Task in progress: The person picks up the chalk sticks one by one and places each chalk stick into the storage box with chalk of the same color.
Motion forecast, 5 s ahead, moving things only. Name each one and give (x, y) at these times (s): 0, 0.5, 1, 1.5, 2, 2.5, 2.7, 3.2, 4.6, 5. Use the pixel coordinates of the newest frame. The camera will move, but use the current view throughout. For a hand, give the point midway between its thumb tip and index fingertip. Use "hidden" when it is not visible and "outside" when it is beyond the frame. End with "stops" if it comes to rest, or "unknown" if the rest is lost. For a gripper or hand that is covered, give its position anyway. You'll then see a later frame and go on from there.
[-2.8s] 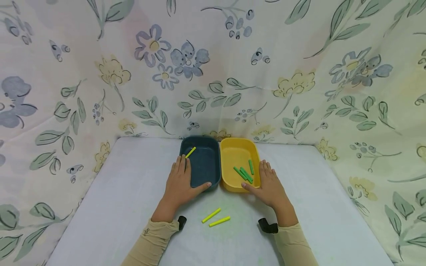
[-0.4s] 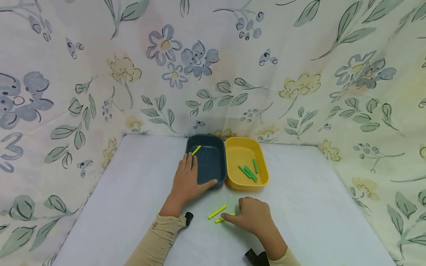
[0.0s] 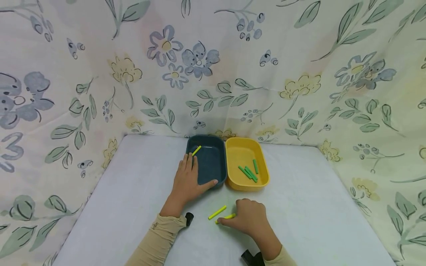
yellow chalk stick: (226, 218) (226, 218) (224, 218) (225, 215) (224, 203) (228, 188) (229, 183) (229, 174) (206, 173) hidden
right hand: (228, 221) (225, 222) (224, 223) (224, 221) (221, 207) (227, 192) (229, 186) (228, 177) (223, 171) (225, 182)

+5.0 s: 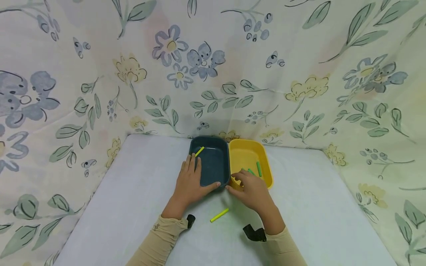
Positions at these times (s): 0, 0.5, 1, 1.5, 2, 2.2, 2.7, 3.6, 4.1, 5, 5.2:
yellow chalk stick: (220, 215) (220, 215) (220, 215) (220, 215) (219, 215) (219, 216) (218, 216) (220, 209) (222, 202) (227, 182) (226, 180)
right hand: (229, 184) (225, 195) (225, 209) (220, 215) (218, 215) (217, 216) (217, 218) (217, 212) (219, 203) (226, 185) (224, 182)

